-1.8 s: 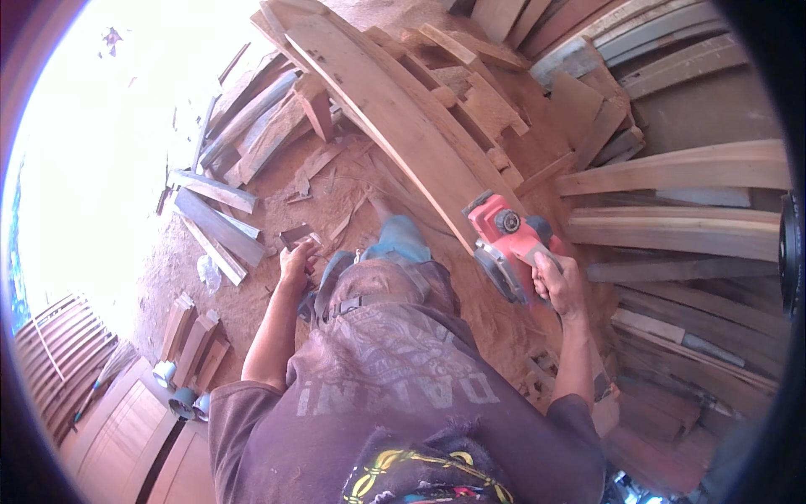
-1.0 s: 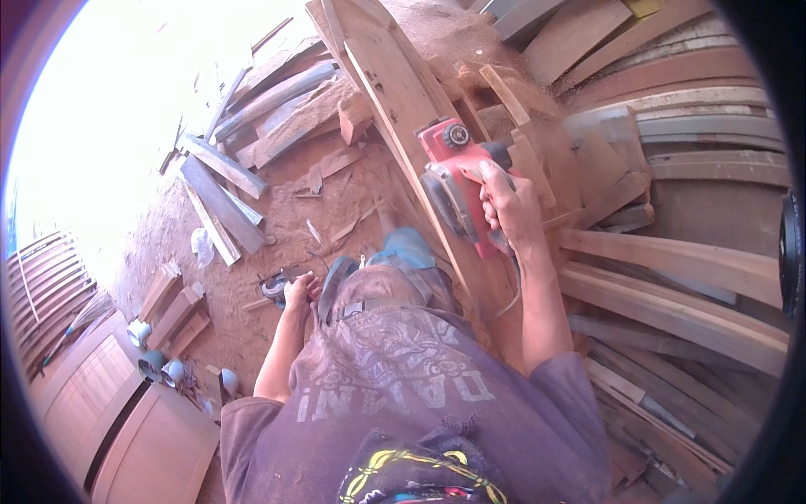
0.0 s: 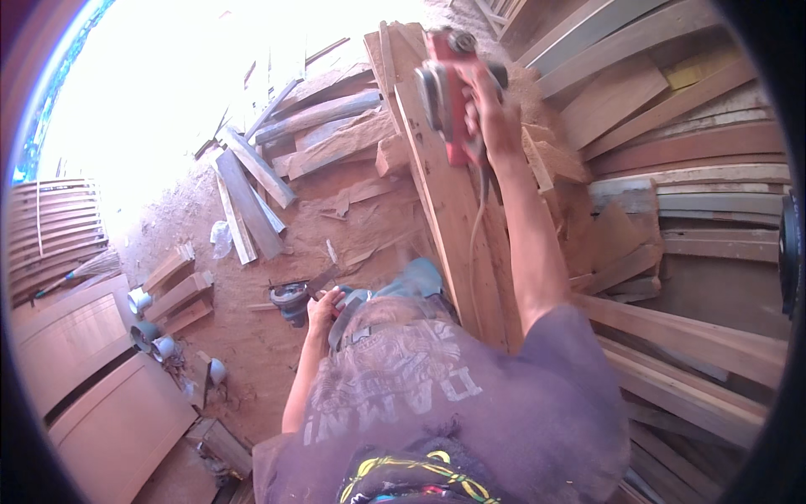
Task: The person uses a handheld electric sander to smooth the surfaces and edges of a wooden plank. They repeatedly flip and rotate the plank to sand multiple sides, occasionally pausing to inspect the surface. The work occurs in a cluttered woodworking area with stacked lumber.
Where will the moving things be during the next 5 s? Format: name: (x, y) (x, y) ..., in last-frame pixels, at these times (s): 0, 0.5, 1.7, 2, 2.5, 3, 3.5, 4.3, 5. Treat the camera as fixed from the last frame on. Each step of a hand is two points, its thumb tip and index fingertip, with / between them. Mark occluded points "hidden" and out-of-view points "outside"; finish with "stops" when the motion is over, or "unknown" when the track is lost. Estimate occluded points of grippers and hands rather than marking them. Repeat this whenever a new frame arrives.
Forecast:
red electric hand planer: (456, 91) (529, 359) (520, 376) (518, 378) (517, 374) (518, 374) (520, 374) stops
light wooden plank: (451, 202) (451, 202) (493, 278) (509, 247) (527, 276) (548, 317) (499, 293) (529, 342) (494, 318)
metal try square: (324, 280) (387, 282) (437, 367) (433, 361) (451, 365) (488, 386) (404, 366) (433, 363) (443, 323)
left hand: (336, 287)/(329, 290) (410, 295)/(402, 291) (471, 383)/(463, 349) (493, 369)/(489, 321) (518, 377)/(493, 340) (559, 404)/(545, 363) (456, 364)/(454, 330) (490, 365)/(486, 341) (473, 338)/(453, 326)
right hand: (477, 68)/(458, 84) (564, 363)/(542, 363) (528, 380)/(517, 381) (526, 377)/(517, 379) (525, 377)/(518, 380) (529, 375)/(518, 380) (524, 379)/(513, 382) (528, 381)/(515, 377) (533, 387)/(518, 387)

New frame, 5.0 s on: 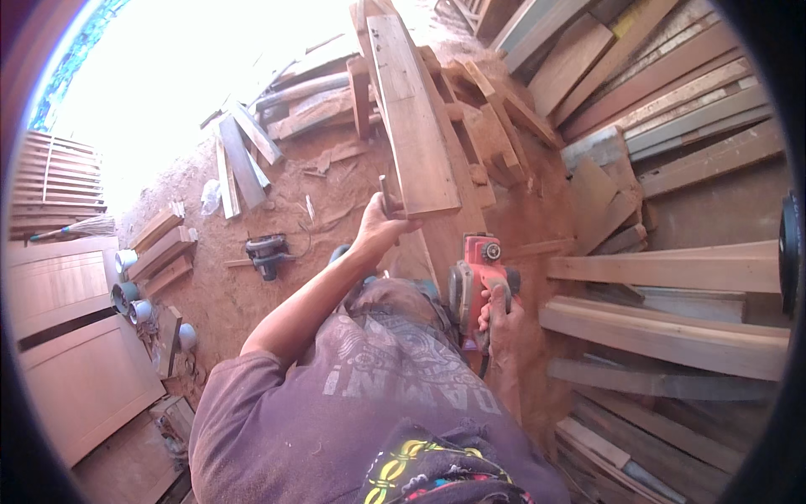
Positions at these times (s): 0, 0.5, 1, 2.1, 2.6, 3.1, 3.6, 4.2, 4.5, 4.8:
red electric hand planer: (482, 283) (449, 256) (417, 128) (448, 243) (435, 143) (456, 205) (419, 74) (394, 27) (431, 157) (437, 184)
light wooden plank: (411, 116) (387, 61) stops
metal try square: (387, 198) (337, 227) (288, 238) (265, 274) (288, 219) (351, 146) (380, 124) (381, 122) (377, 113) (375, 113)
left hand: (420, 216)/(399, 206) (360, 249)/(344, 235) (312, 241)/(297, 241) (286, 271)/(275, 271) (310, 224)/(299, 224) (374, 148)/(367, 154) (398, 124)/(389, 135) (400, 129)/(390, 137) (396, 116)/(391, 128) (394, 115)/(390, 128)
right hand: (499, 287)/(483, 298) (463, 267)/(461, 286) (426, 98)/(419, 125) (468, 246)/(455, 269) (450, 120)/(440, 146) (477, 207)/(473, 234) (435, 65)/(432, 87) (399, 1)/(395, 19) (454, 165)/(452, 193) (456, 196)/(451, 222)

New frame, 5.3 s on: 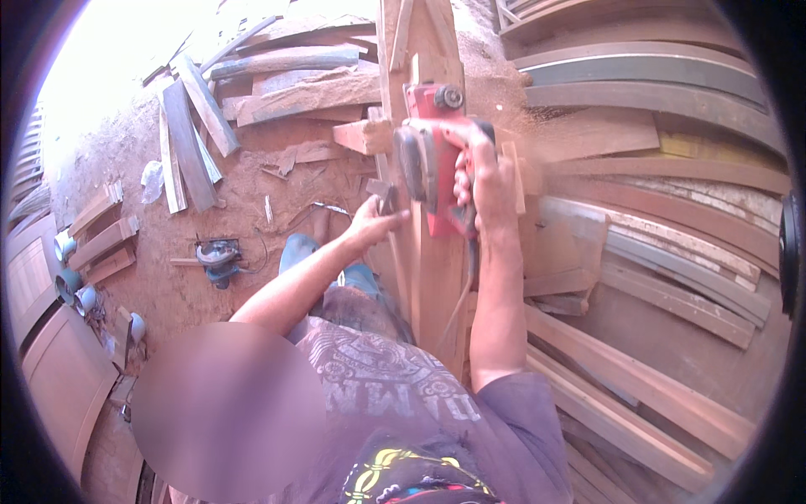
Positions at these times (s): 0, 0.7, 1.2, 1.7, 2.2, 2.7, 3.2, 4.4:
red electric hand planer: (438, 151) (438, 137) (460, 186) (466, 77) (468, 331) (449, 404) (445, 401) (447, 389)
light wooden plank: (438, 252) (438, 252) (438, 252) (438, 252) (438, 252) (466, 280) (460, 327) (415, 290)
metal try square: (382, 193) (382, 194) (381, 191) (381, 188) (327, 123) (467, 239) (461, 249) (331, 306)
left hand: (408, 213)/(393, 205) (409, 225)/(392, 211) (405, 225)/(389, 210) (401, 214)/(383, 203) (346, 212)/(337, 178) (401, 245)/(447, 226) (427, 296)/(431, 251) (347, 319)/(338, 306)
right hand: (472, 130)/(450, 147) (473, 124)/(450, 145) (494, 182)/(472, 201) (497, 40)/(479, 64) (496, 341)/(471, 343) (470, 414)/(449, 409) (457, 407)/(441, 406) (468, 391)/(464, 394)

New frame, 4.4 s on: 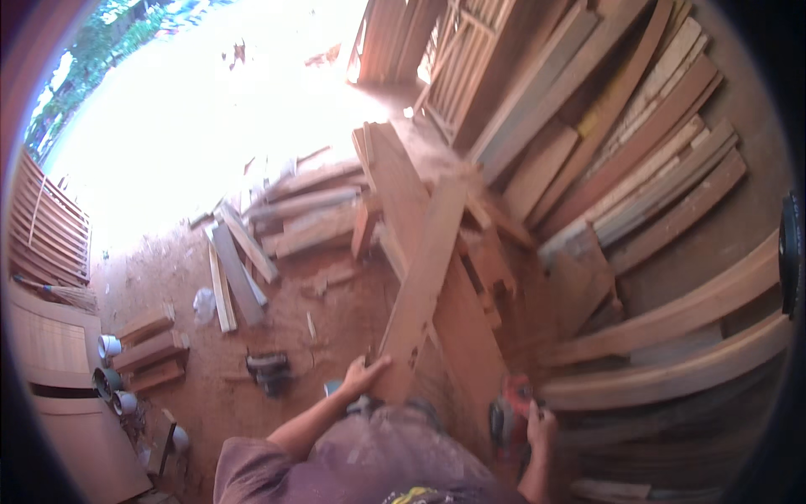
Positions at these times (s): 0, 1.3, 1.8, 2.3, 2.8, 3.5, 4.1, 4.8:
red electric hand planer: (511, 413) (512, 411) (508, 408) (521, 396) stops
light wooden plank: (422, 283) (433, 279) (431, 283) (425, 263) (423, 250) stops
metal try square: (370, 357) (411, 346) (411, 354) (411, 349) (425, 333) (424, 330) stops
left hand: (386, 360)/(378, 362) (428, 345)/(425, 355) (429, 349)/(427, 360) (430, 344)/(426, 351) (449, 336)/(438, 342) (455, 340)/(434, 341) (448, 337)/(432, 334) (441, 336)/(433, 339)
right hand: (532, 402)/(533, 415) (522, 400)/(515, 412) (520, 401)/(522, 413) (461, 370)/(474, 355) (456, 346)/(467, 324) (467, 341)/(474, 329) (500, 319)/(486, 323) (484, 318)/(463, 327)

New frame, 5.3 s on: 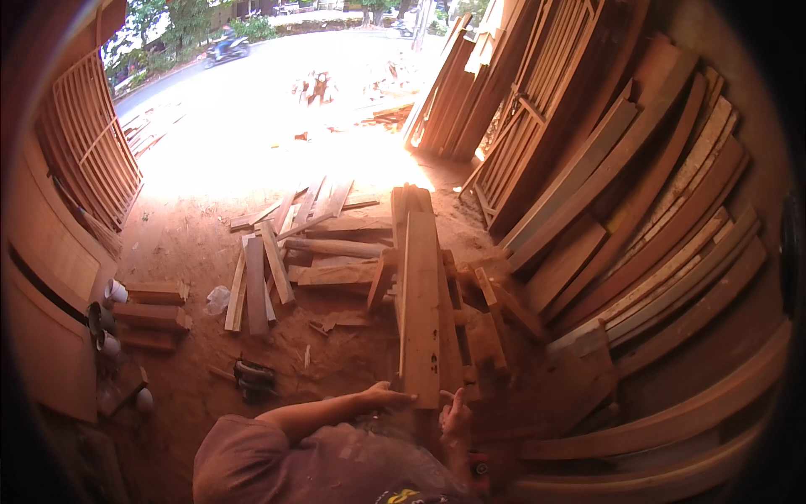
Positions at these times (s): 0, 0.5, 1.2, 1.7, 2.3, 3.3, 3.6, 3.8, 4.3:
light wooden plank: (421, 306) (420, 306) (410, 321) (418, 310) (449, 257) (452, 256) (445, 256) stops
metal try square: (395, 384) (393, 381) (372, 381) (377, 372) (392, 275) (405, 270) (391, 272) (385, 272) (386, 267)
left hand: (414, 395)/(408, 398) (413, 395)/(408, 394) (395, 394)/(389, 396) (401, 382)/(397, 382) (427, 286)/(431, 282) (436, 279)/(435, 270) (426, 286)/(420, 277) (420, 285)/(414, 280) (422, 276)/(418, 269)
right hand: (462, 388)/(436, 394) (465, 387)/(448, 414) (450, 387)/(435, 406) (415, 396)/(427, 378) (455, 295)/(470, 272) (468, 285)/(473, 273) (458, 291)/(467, 275) (454, 294)/(463, 275) (455, 286)/(465, 267)

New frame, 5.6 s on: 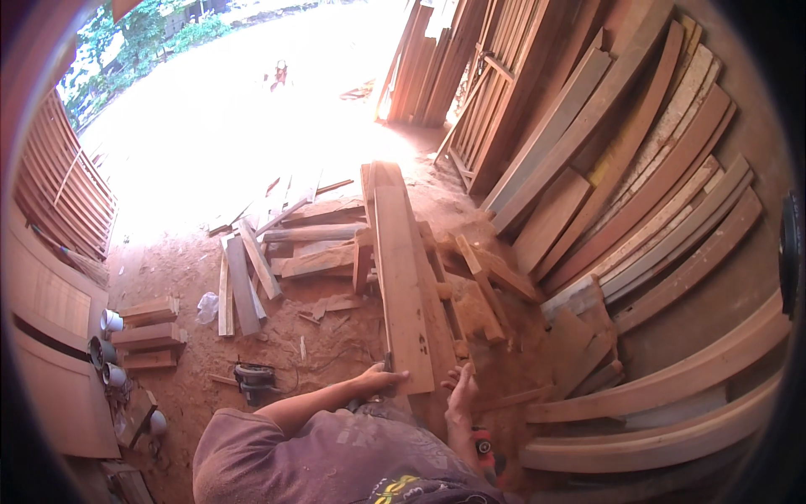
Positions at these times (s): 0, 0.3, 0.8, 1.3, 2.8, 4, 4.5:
light wooden plank: (402, 287) (400, 282) (399, 283) (399, 280) (382, 227) (400, 280) (412, 291)
metal try square: (388, 362) (382, 356) (381, 355) (375, 358) (324, 255) (373, 319) (352, 293)
left hand: (407, 373)/(406, 375) (401, 368)/(401, 372) (399, 366)/(397, 372) (391, 366)/(388, 373) (363, 263)/(364, 254) (394, 376)/(374, 346) (356, 360)/(344, 348)
right hand: (466, 363)/(453, 365) (478, 360)/(459, 362) (466, 357)/(445, 361) (466, 360)/(448, 382) (440, 369)/(428, 386) (443, 358)/(416, 353) (438, 396)/(439, 391)

